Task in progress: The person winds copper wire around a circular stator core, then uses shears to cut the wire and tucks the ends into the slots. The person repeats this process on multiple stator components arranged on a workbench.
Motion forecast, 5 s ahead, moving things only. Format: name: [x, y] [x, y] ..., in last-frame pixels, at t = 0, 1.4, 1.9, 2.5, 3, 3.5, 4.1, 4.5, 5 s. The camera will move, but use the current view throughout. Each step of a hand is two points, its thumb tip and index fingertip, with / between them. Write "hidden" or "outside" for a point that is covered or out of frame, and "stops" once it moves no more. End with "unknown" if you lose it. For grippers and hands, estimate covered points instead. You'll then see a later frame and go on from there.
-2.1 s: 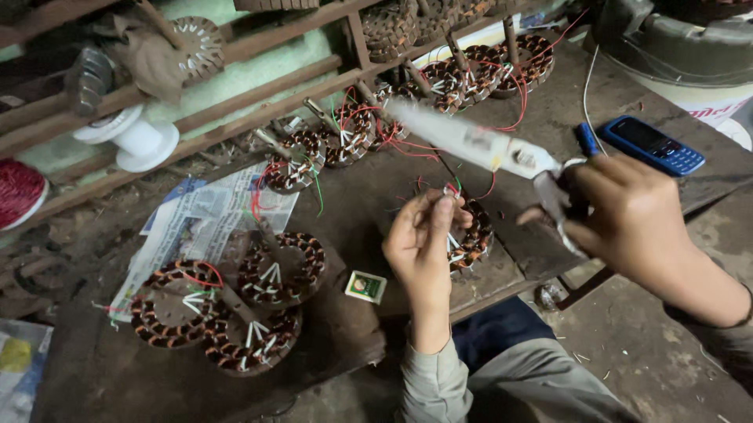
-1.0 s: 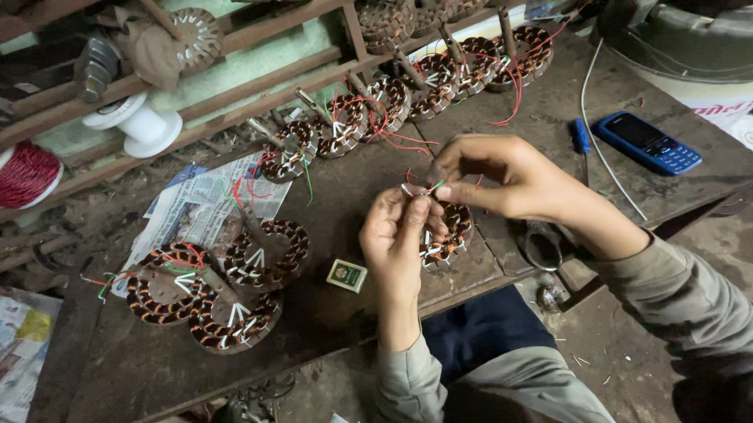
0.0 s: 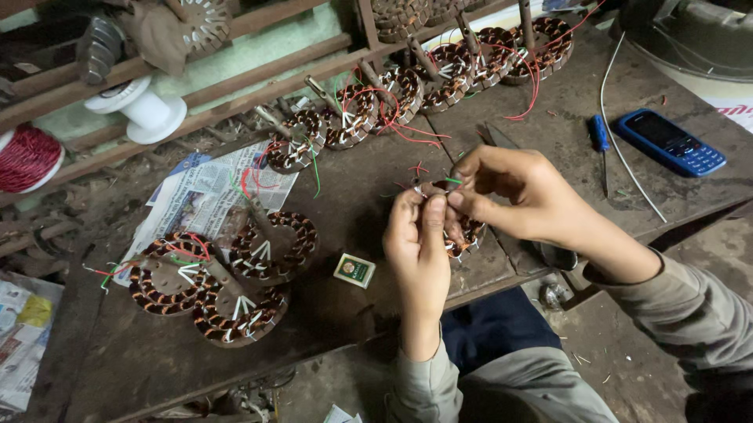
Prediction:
large metal shears: [535, 200] [579, 222] [526, 222] [497, 207] [514, 186] [546, 207] [531, 187] stops
left hand: [436, 202]/[443, 198] [439, 204]/[438, 193] [440, 204]/[439, 192] [436, 212]/[428, 197] [436, 206]/[437, 194] [432, 204]/[435, 186] [439, 200]/[439, 191] [427, 181]/[425, 169] [420, 174]/[420, 163]
right hand: [461, 207]/[460, 190] [588, 285]/[614, 272] [529, 302]/[571, 231] [527, 274]/[541, 212] [549, 253]/[558, 215] [554, 244]/[585, 223] [478, 198]/[440, 183] [458, 175]/[437, 159] [450, 157]/[436, 142]

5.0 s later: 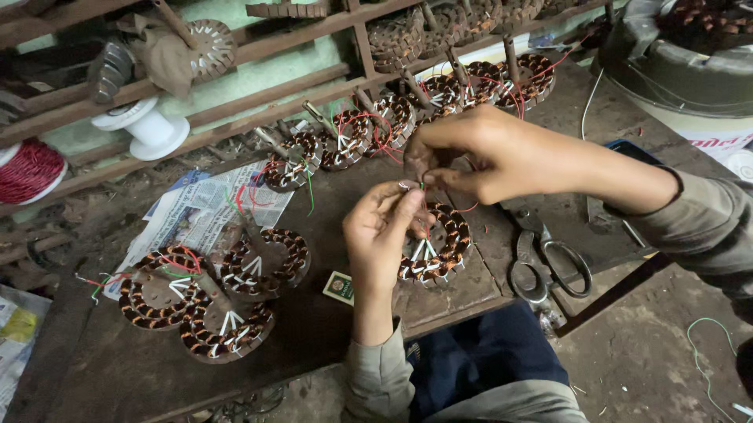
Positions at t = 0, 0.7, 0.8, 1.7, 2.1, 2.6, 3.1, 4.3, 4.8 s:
left hand: [414, 197]/[414, 187] [421, 200]/[426, 196] [421, 201]/[426, 199] [456, 250]/[456, 242] [454, 266]/[461, 247] [454, 268]/[454, 256] [459, 285]/[463, 265] [479, 288]/[479, 271] [477, 291]/[479, 278]
right hand: [441, 182]/[428, 168] [446, 191]/[418, 180] [457, 196]/[426, 182] [493, 265]/[494, 249] [489, 248]/[489, 225] [486, 282]/[497, 272] [487, 272]/[494, 255] [501, 295]/[511, 282] [513, 313]/[516, 304]

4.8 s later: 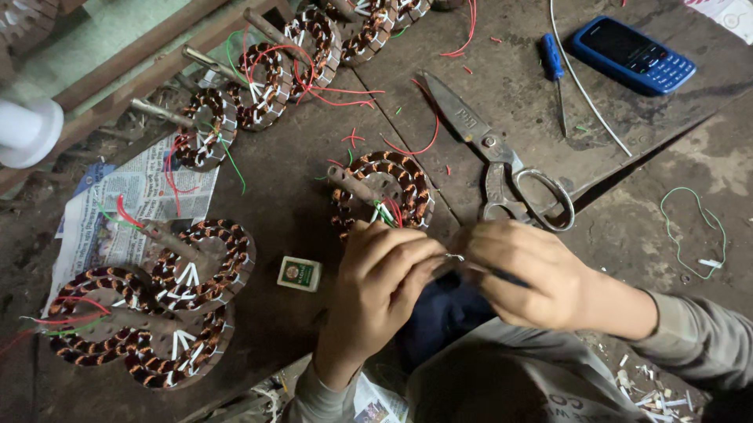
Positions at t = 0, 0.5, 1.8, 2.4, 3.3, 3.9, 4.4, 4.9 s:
short red lead wire: [432, 140] [432, 140] [432, 140] [432, 140] [401, 54] [361, 152] [349, 152] [350, 161]
left hand: [436, 260]/[435, 247] [430, 266]/[434, 248] [433, 273]/[431, 253] [431, 266]/[425, 252] [437, 265]/[426, 254] [451, 254]/[437, 243] [455, 253]/[442, 242] [456, 249]/[443, 238]
right hand: [482, 277]/[482, 269] [477, 265]/[483, 246] [469, 256]/[481, 246] [456, 245]/[472, 229] [426, 78]/[434, 68] [406, 138]/[412, 116] [398, 139]/[404, 126] [389, 151]/[390, 138]

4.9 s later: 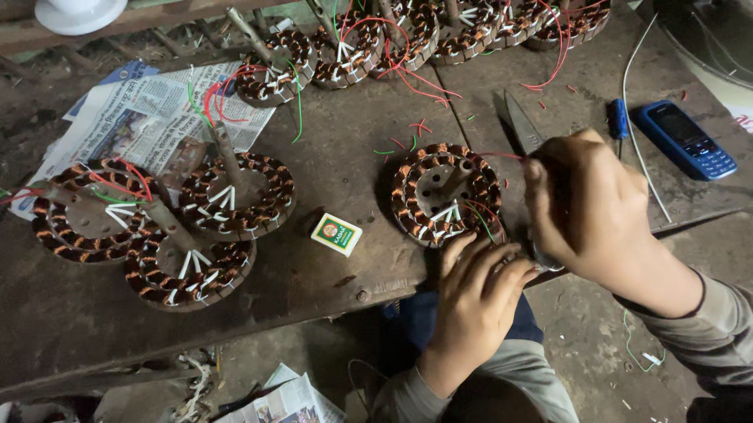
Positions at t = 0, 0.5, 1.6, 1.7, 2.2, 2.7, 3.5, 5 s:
short red lead wire: [508, 156] [477, 162] [461, 149] [453, 149] [452, 154] [459, 138] [454, 129] [530, 151]
left hand: [532, 276]/[527, 261] [541, 274]/[539, 256] [541, 260]/[540, 243] [540, 259]/[539, 242] [538, 258]/[536, 241] [538, 254]/[537, 238] [439, 188]/[427, 189] [447, 220]/[436, 215]
right hand: [537, 163]/[555, 151] [490, 181]/[506, 162] [498, 143]/[472, 126] [487, 141]/[468, 133] [478, 158]/[465, 143] [475, 138]/[473, 123] [483, 136]/[471, 119] [597, 140]/[580, 118]

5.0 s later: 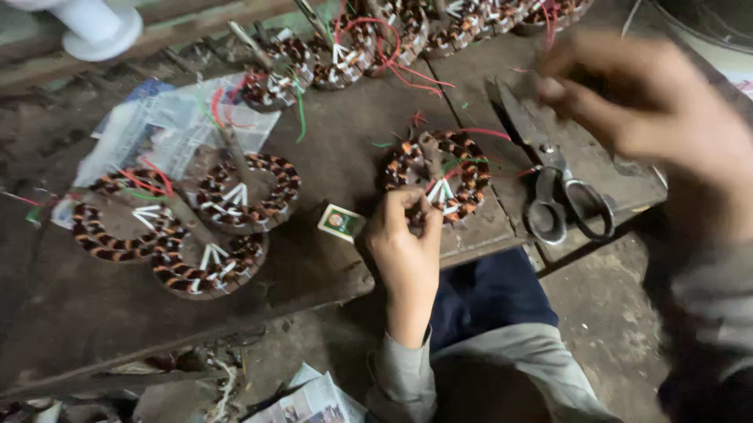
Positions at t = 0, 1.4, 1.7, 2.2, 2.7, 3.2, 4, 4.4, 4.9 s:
copper-wound stator with shaft: [438, 179] [464, 169] [463, 168] [470, 175] [464, 179] [468, 181] [469, 182] [475, 182] [474, 179]
short red lead wire: [487, 132] [519, 166] [518, 163] [504, 179] [490, 178] [490, 177] hidden hidden hidden
left hand: [428, 203]/[417, 199] [447, 206]/[451, 194] [444, 214]/[453, 193] [443, 217]/[456, 189] [441, 199]/[434, 193] [436, 196]/[438, 184] [439, 206]/[441, 213] [452, 210]/[447, 198] [452, 224]/[455, 203]
right hand: [543, 115]/[526, 97] [473, 198]/[476, 189] [469, 207]/[472, 196] [465, 210]/[460, 192] [461, 211]/[461, 199] [461, 214]/[461, 204] [465, 218]/[464, 204] stops

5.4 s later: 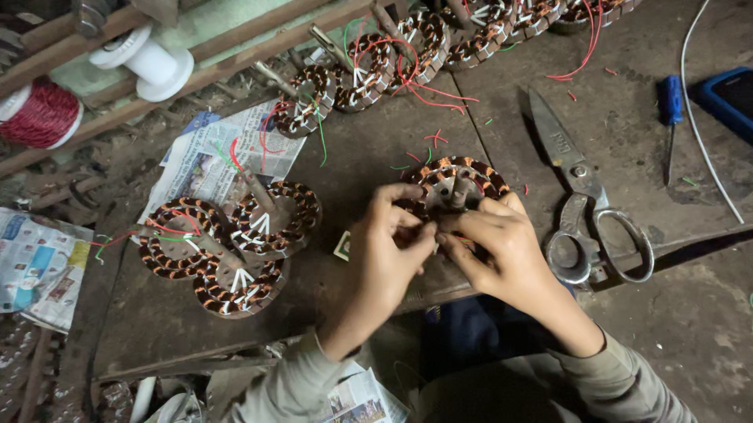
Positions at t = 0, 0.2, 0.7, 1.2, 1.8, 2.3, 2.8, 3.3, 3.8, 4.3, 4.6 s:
left hand: [430, 230]/[420, 207] [430, 222]/[434, 210] [413, 236]/[432, 217] [434, 227]/[430, 226] [411, 247]/[424, 224] [409, 249]/[414, 226] [429, 228]/[426, 242] [412, 248]/[422, 224] [401, 249]/[413, 223] [424, 227]/[424, 240] [412, 251]/[424, 223]

